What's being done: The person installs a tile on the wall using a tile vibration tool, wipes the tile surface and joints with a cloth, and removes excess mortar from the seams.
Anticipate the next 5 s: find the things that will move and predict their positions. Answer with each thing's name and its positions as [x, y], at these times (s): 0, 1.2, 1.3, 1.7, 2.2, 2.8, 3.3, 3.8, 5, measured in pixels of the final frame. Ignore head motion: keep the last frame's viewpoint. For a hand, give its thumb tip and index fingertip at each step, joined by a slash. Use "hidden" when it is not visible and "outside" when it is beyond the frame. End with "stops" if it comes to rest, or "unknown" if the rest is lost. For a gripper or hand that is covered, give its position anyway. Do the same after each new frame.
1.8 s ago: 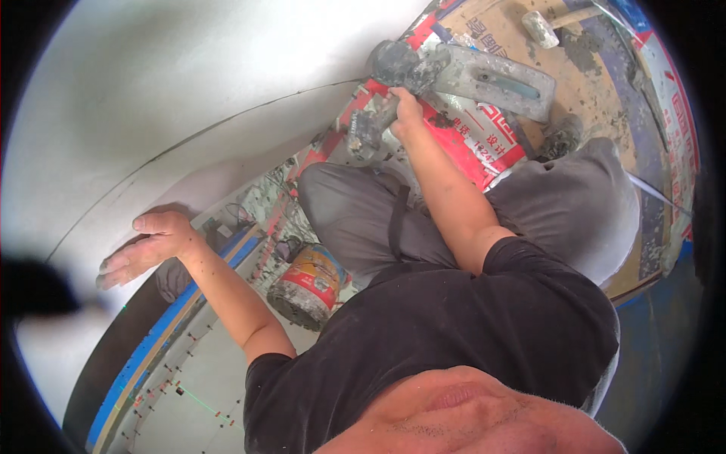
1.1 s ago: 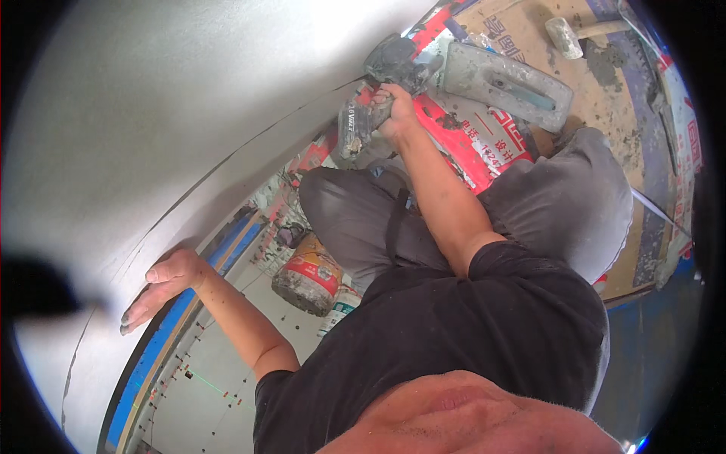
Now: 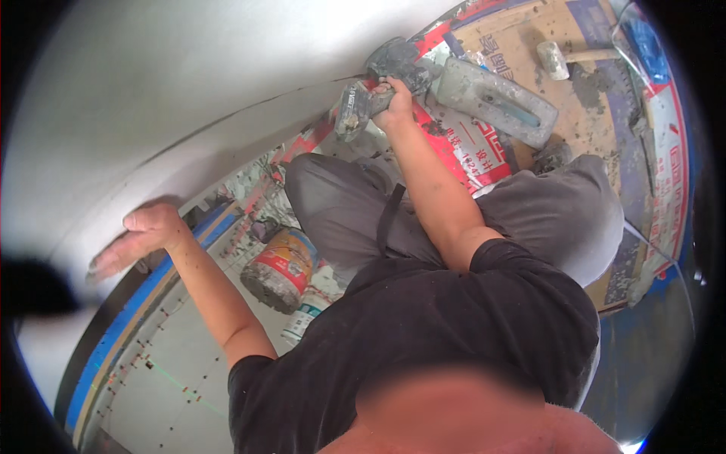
mortar-covered cordless tile vibrator: [380, 86] [459, 135] [456, 134] [477, 140] [494, 142] [498, 143] [490, 149] hidden [450, 114]
left hand: [125, 217]/[90, 267] [323, 135]/[290, 118] [367, 126]/[355, 113] [388, 59]/[386, 60] [394, 51]/[391, 52] [384, 57]/[378, 56] [417, 125]/[389, 120] unknown
right hand: [387, 75]/[388, 81] [443, 116]/[445, 121] [442, 126]/[444, 129] [468, 147]/[469, 144] [489, 147]/[491, 146] [493, 148]/[496, 149] [480, 164]/[477, 158] [455, 163]/[459, 155] [426, 96]/[424, 108]

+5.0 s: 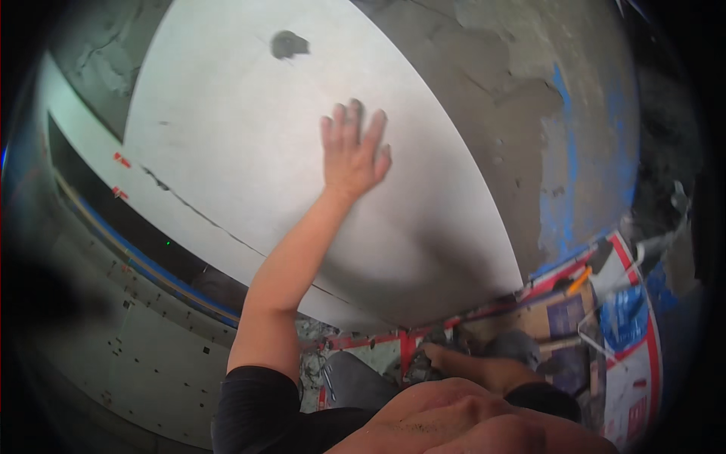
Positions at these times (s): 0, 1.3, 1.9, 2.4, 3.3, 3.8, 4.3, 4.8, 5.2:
mortar-covered cordless tile vibrator: [420, 365] [428, 355] [414, 369] [416, 371] [436, 389] [415, 401] [408, 406] stops
right hand: [412, 349]/[409, 355] [411, 357]/[408, 361] [413, 368]/[413, 373] [422, 378]/[427, 379] [449, 402]/[455, 401] [438, 407]/[441, 403] [447, 391]/[448, 387] [452, 352]/[456, 348] [455, 352]/[462, 345]

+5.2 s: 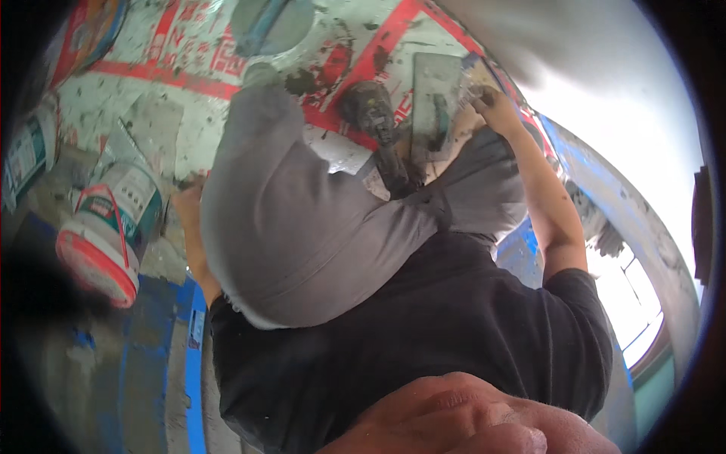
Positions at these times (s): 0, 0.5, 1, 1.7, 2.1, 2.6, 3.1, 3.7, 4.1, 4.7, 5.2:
brown cardboard scrap with purple edge: hidden hidden hidden hidden hidden hidden hidden [181, 196] [258, 62] [474, 53] [419, 16]
left hand: [216, 182]/[209, 178] [211, 182]/[204, 177] [195, 183]/[189, 181] [194, 191]/[189, 191] [199, 191]/[195, 192] [196, 174]/[193, 179] [167, 149]/[174, 144] [182, 168]/[183, 166] [250, 75]/[247, 78] [462, 35]/[431, 33] outside
right hand: [474, 101]/[478, 97] [469, 97]/[472, 90] [474, 102]/[475, 98] [463, 99]/[465, 94] [468, 102]/[469, 97] [475, 109]/[475, 106] [446, 97]/[444, 89] [443, 103]/[440, 93] [358, 77]/[358, 71] [458, 51]/[454, 39] [475, 70]/[468, 70]

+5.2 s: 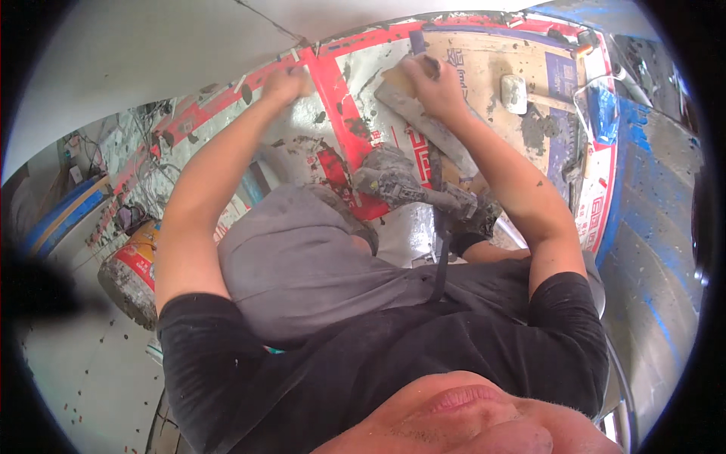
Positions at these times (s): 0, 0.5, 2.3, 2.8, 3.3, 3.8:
brown cardboard scrap with purple edge: [313, 96] [289, 97] stops
small torn cardboard scraping piece: [404, 75] [478, 42] [485, 17] [478, 14] [466, 13] [467, 18]
left hand: [301, 70]/[298, 75] [277, 99]/[264, 89] [273, 107]/[263, 108] [257, 109]/[248, 109] [251, 119]/[243, 119] [251, 122]/[243, 122]
right hand: [405, 68]/[406, 70] [488, 42]/[490, 44] [482, 21]/[486, 27] [476, 18]/[477, 22] [459, 21]/[463, 26] [459, 29]/[466, 32]

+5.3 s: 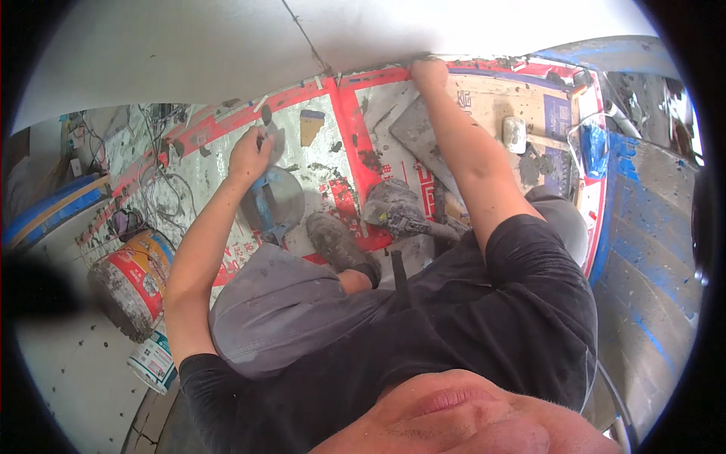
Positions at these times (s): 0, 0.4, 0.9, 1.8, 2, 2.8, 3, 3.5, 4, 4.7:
small torn cardboard scraping piece: [421, 61] [380, 83] [391, 83] [426, 74] [430, 79] [410, 68] [399, 70] [354, 88] [374, 78] [366, 95]
left hand: [272, 139]/[262, 137] [273, 126]/[265, 125] [280, 140]/[285, 117] [461, 261]/[494, 213] [444, 296]/[477, 248] [410, 276]/[423, 214] [409, 270]/[422, 206] [418, 268]/[433, 195] [465, 275]/[477, 214] [458, 266]/[469, 207]
right hand: [420, 65]/[425, 66] [376, 84]/[381, 91] [381, 95]/[387, 88] [424, 74]/[426, 76] [432, 75]/[434, 82] [402, 68]/[404, 67] [393, 70]/[394, 70] [352, 84]/[353, 92] [373, 82]/[371, 77] [372, 99]/[373, 101]

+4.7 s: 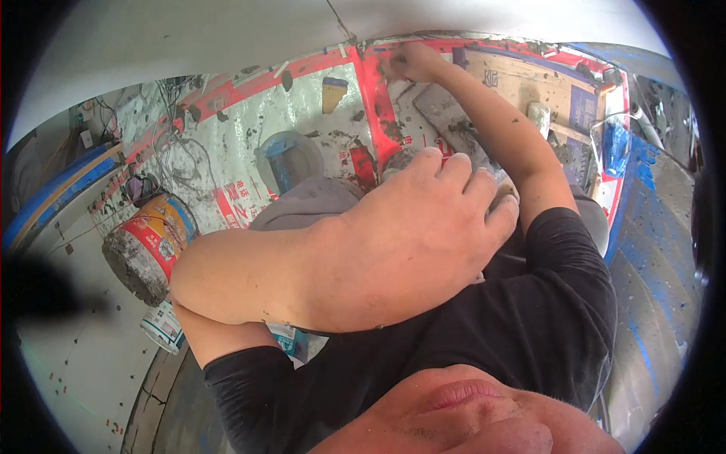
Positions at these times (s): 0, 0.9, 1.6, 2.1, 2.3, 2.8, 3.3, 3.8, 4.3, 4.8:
small torn cardboard scraping piece: [389, 66] [373, 48] [401, 78] [374, 45] [373, 47] [385, 53] [368, 54] [363, 51] [354, 68] [401, 91]
left hand: [470, 258]/[487, 205] [463, 267]/[477, 213] [472, 269]/[484, 223] [451, 285]/[491, 221] [459, 272]/[478, 211] [473, 270]/[494, 214] [460, 258]/[499, 192] [456, 258]/[496, 189] [453, 254]/[491, 186] [477, 255]/[498, 196]
right hand: [395, 70]/[395, 72] [371, 50]/[374, 51] [403, 82]/[407, 79] [371, 49]/[372, 46] [371, 45]/[370, 44] [384, 60]/[387, 59] [365, 70]/[356, 52] [356, 72]/[358, 68] [345, 65]/[348, 62] [403, 93]/[390, 78]

